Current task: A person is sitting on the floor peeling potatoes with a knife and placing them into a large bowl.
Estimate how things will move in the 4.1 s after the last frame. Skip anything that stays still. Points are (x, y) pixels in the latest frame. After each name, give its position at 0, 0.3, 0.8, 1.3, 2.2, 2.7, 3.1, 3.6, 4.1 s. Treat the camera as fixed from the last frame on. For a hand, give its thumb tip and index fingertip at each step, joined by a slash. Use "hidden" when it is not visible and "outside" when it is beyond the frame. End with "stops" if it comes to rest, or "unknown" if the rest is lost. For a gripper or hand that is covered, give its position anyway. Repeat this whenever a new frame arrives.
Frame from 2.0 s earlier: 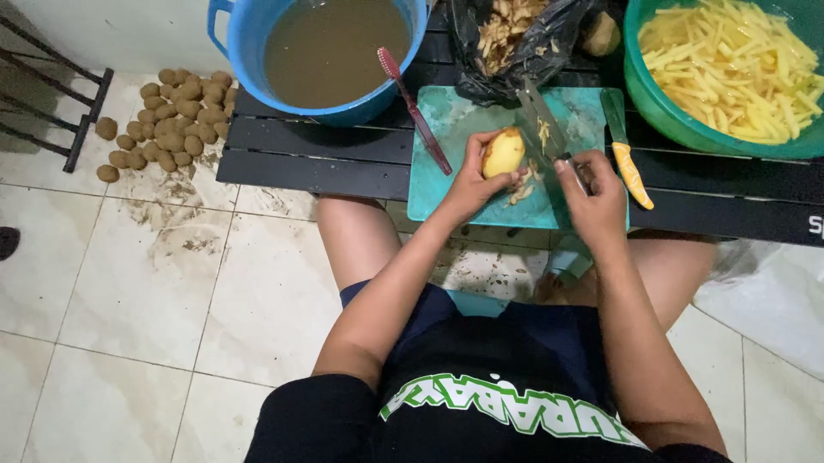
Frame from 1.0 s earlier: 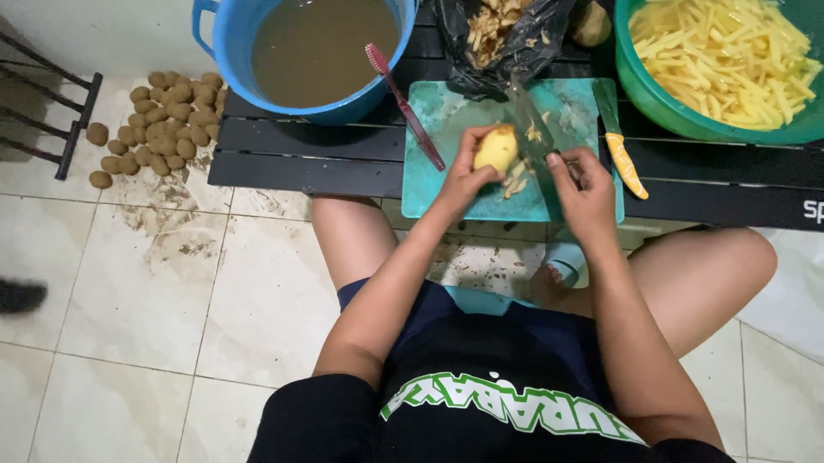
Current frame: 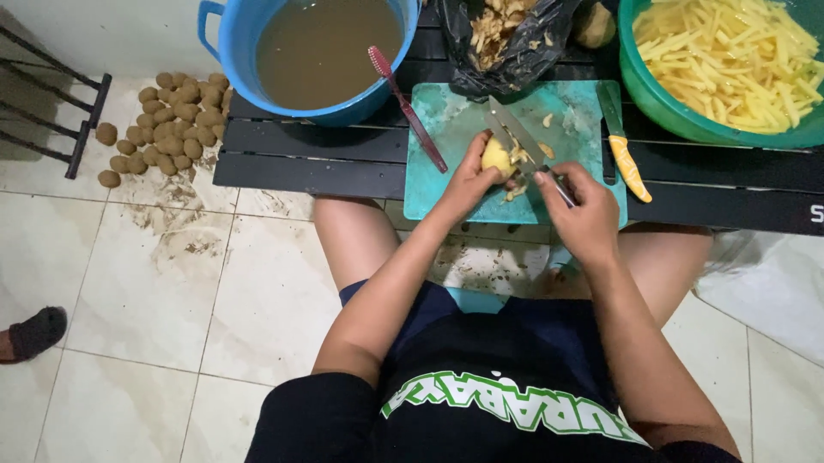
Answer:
partly peeled potato: (498, 156) (507, 156) (478, 140) (483, 137) (488, 151) (510, 159) (502, 154) (518, 171) (501, 163)
black-handled peeler knife: (530, 150) (544, 127) (519, 169) (507, 176) (530, 173) (544, 146) (543, 149) (548, 147) (547, 176)
left hand: (500, 175)/(495, 130) (506, 179)/(508, 129) (463, 129)/(479, 125) (458, 127)/(485, 125) (471, 135)/(488, 129) (498, 146)/(514, 134) (484, 141)/(501, 129) (502, 155)/(524, 144) (483, 144)/(505, 137)
right hand: (542, 176)/(551, 179) (556, 148)/(560, 155) (531, 194)/(540, 195) (512, 196)/(526, 196) (541, 195)/(554, 193) (552, 175)/(559, 177) (558, 176)/(563, 180) (566, 171)/(569, 180) (560, 201)/(569, 203)

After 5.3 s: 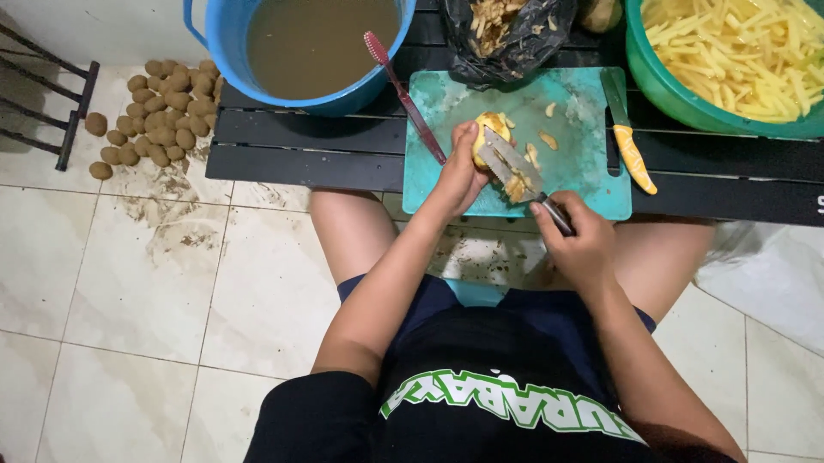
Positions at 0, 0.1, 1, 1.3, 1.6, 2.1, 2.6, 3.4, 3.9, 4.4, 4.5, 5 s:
partly peeled potato: (489, 139) (489, 139) (504, 148) (497, 147) (498, 157) (510, 152) (489, 144) (512, 156) (492, 143) (503, 152) (498, 153) (507, 151)
black-handled peeler knife: (525, 180) (525, 182) (549, 137) (534, 174) (532, 157) (536, 127) (524, 171) (541, 124) (526, 170) (545, 135) (539, 158) (562, 110)
left hand: (472, 120)/(482, 120) (469, 118)/(482, 118) (489, 137)/(500, 116) (481, 127)/(502, 116) (483, 139)/(488, 125) (509, 139)/(514, 120) (458, 133)/(484, 124) (494, 144)/(515, 126) (470, 126)/(495, 120) (488, 137)/(502, 124) (482, 138)/(489, 124) (491, 138)/(509, 122)
right hand: (535, 204)/(546, 205) (533, 206)/(546, 204) (564, 162)/(568, 167) (543, 197)/(558, 196) (539, 184)/(550, 187) (550, 153)/(557, 159) (535, 193)/(548, 195) (559, 150)/(563, 161) (538, 190)/(549, 199) (560, 161)/(567, 168) (550, 180)/(562, 183) (574, 137)/(580, 144)

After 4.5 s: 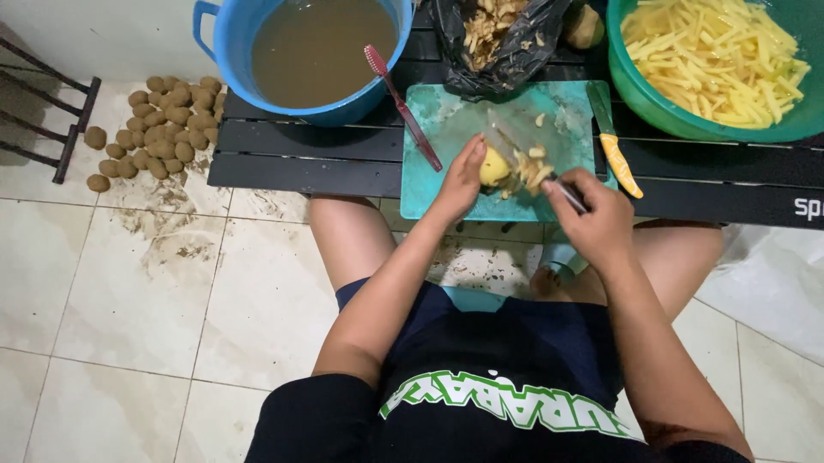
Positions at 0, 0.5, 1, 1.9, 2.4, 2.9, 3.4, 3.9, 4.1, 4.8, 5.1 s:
partly peeled potato: (494, 162) (503, 160) (476, 141) (495, 157) (483, 145) (481, 154) (487, 147) (480, 147) (488, 154) (482, 139) (481, 140)
black-handled peeler knife: (534, 166) (556, 120) (509, 191) (523, 128) (513, 174) (510, 148) (531, 142) (516, 169) (522, 153) (501, 180) (498, 169)
left hand: (479, 148)/(486, 134) (488, 147)/(505, 132) (456, 129)/(473, 127) (483, 145)/(495, 131) (464, 142)/(477, 126) (467, 137)/(474, 127) (466, 136)/(486, 122) (460, 129)/(482, 128) (468, 136)/(487, 131) (456, 133)/(479, 142) (458, 139)/(473, 131)
right hand: (546, 187)/(558, 190) (568, 146)/(574, 152) (517, 214)/(531, 216) (534, 152)/(541, 161) (521, 198)/(535, 202) (520, 170)/(533, 183) (544, 166)/(550, 177) (524, 190)/(534, 199) (531, 173)/(540, 181) (508, 204)/(526, 203) (506, 188)/(522, 195)

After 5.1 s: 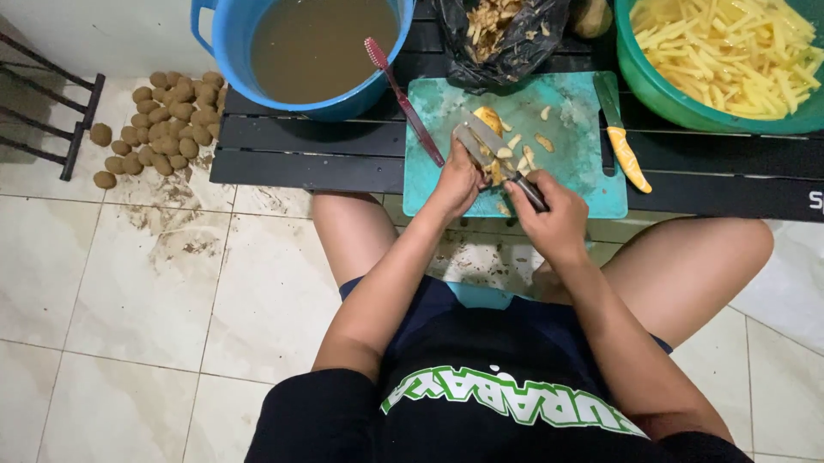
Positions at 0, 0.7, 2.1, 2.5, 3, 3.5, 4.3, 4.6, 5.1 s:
partly peeled potato: (484, 135) (479, 142) (497, 153) (497, 153) (508, 159) (490, 142) (497, 159) (504, 156) (496, 162)
black-handled peeler knife: (501, 165) (514, 157) (523, 135) (532, 147) (546, 132) (520, 172) (522, 152) (548, 126) (527, 160)
left hand: (460, 134)/(476, 125) (459, 123)/(478, 122) (479, 134)/(492, 123) (481, 137)/(494, 122) (493, 148)/(509, 135) (473, 129)/(481, 130) (480, 134)/(498, 135) (488, 138)/(505, 125) (478, 139)/(493, 130)
right hand: (509, 183)/(525, 191) (524, 177)/(534, 186) (537, 160)/(543, 170) (549, 172)/(554, 183) (560, 158)/(565, 168) (528, 197)/(542, 201) (536, 173)/(541, 187) (559, 153)/(567, 163) (536, 182)/(551, 191)

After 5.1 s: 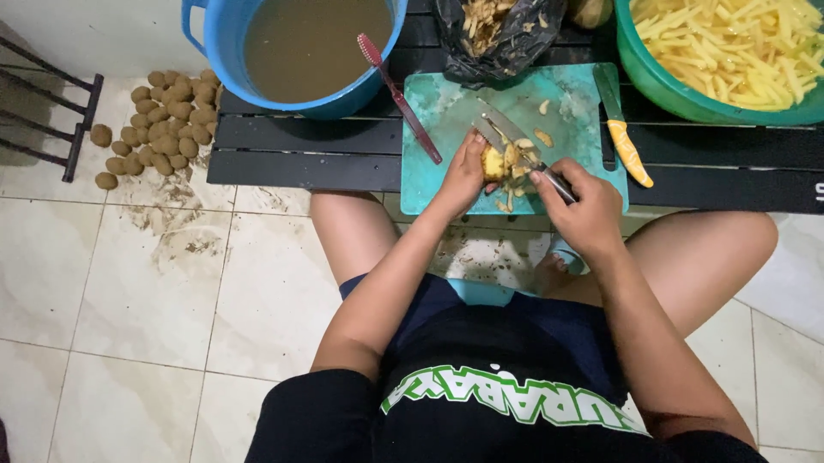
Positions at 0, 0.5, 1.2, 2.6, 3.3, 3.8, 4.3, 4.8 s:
partly peeled potato: (494, 157) (484, 142) (494, 147) (496, 151) (488, 142) (491, 143) (474, 138) (482, 138)
black-handled peeler knife: (525, 154) (526, 158) (543, 129) (540, 153) (530, 163) (544, 137) (523, 172) (510, 167)
left hand: (475, 135)/(491, 125) (466, 120)/(491, 113) (472, 128)/(499, 125) (479, 130)/(496, 121) (469, 125)/(495, 126) (470, 124)/(494, 126) (453, 117)/(486, 128) (463, 118)/(478, 117)
right hand: (535, 176)/(550, 186) (543, 175)/(549, 185) (556, 153)/(566, 165) (553, 172)/(558, 182) (543, 182)/(552, 189) (550, 164)/(562, 170) (532, 190)/(543, 196) (520, 189)/(536, 193)

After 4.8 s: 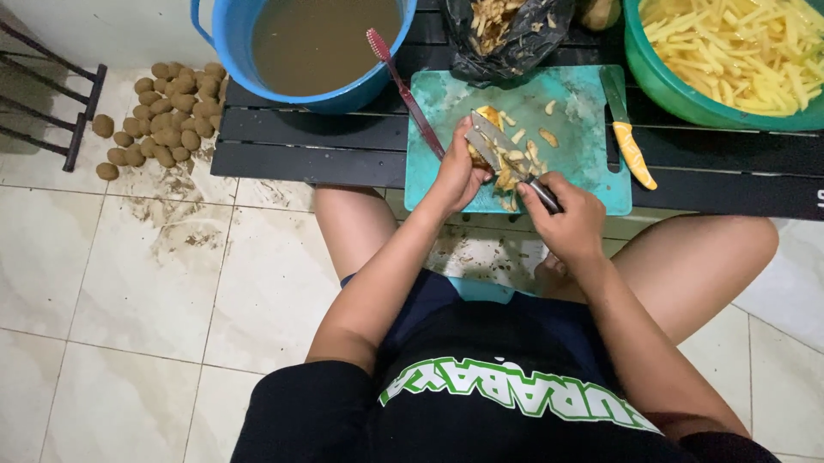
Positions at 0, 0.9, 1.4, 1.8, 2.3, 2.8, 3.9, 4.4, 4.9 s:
partly peeled potato: (484, 136) (497, 137) (495, 146) (507, 143) (494, 138) (493, 152) (498, 149) (486, 155) (480, 149)
black-handled peeler knife: (512, 165) (521, 159) (525, 134) (550, 114) (516, 170) (521, 154) (547, 118) (524, 152) (528, 168)
left hand: (466, 115)/(480, 116) (473, 132)/(484, 113) (482, 127)/(489, 116) (487, 130)/(505, 114) (470, 126)/(487, 118) (476, 129)/(493, 120) (480, 135)/(499, 124) (474, 130)/(491, 141) (467, 123)/(483, 133)
right hand: (521, 187)/(538, 192) (532, 185)/(547, 191) (536, 157)/(547, 171) (561, 137)/(567, 154) (525, 193)/(544, 197) (530, 170)/(544, 183) (559, 145)/(563, 161) (536, 168)/(542, 184) (540, 187)/(549, 195)

